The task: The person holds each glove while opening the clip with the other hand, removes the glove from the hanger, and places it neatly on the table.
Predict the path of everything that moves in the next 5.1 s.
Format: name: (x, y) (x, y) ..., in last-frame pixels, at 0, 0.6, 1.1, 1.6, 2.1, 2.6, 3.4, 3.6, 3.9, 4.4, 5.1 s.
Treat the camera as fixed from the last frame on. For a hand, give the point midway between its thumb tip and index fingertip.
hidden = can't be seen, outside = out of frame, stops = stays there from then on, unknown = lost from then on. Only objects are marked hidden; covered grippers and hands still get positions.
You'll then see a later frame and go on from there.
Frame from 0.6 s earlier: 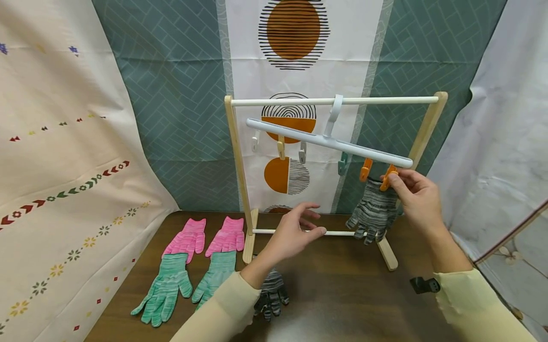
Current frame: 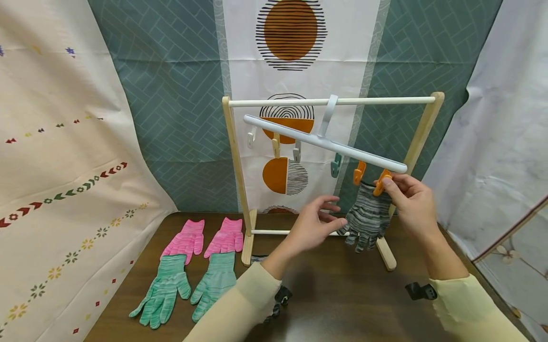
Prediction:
gray striped knit glove: (368, 217) (361, 219) (356, 221) (354, 222) (353, 224) (344, 228) (328, 236) (326, 239) (322, 244) (316, 252) (313, 263)
left hand: (341, 210) (352, 203) (352, 202) (352, 206) (350, 209) (340, 213) (321, 217) (318, 220) (313, 223) (307, 231) (305, 243)
right hand: (381, 179) (372, 181) (369, 181) (369, 182) (371, 179) (374, 176) (380, 172) (382, 170) (386, 168) (389, 165) (390, 166)

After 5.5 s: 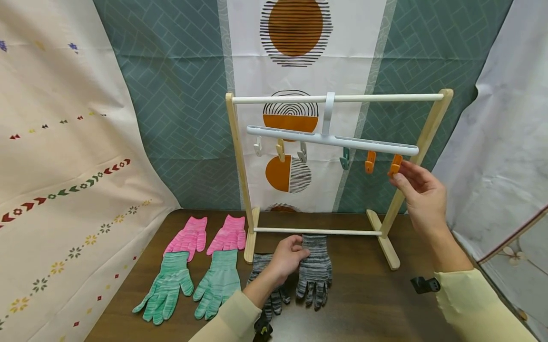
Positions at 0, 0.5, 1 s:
right hand: (396, 169) (398, 177) (397, 190)

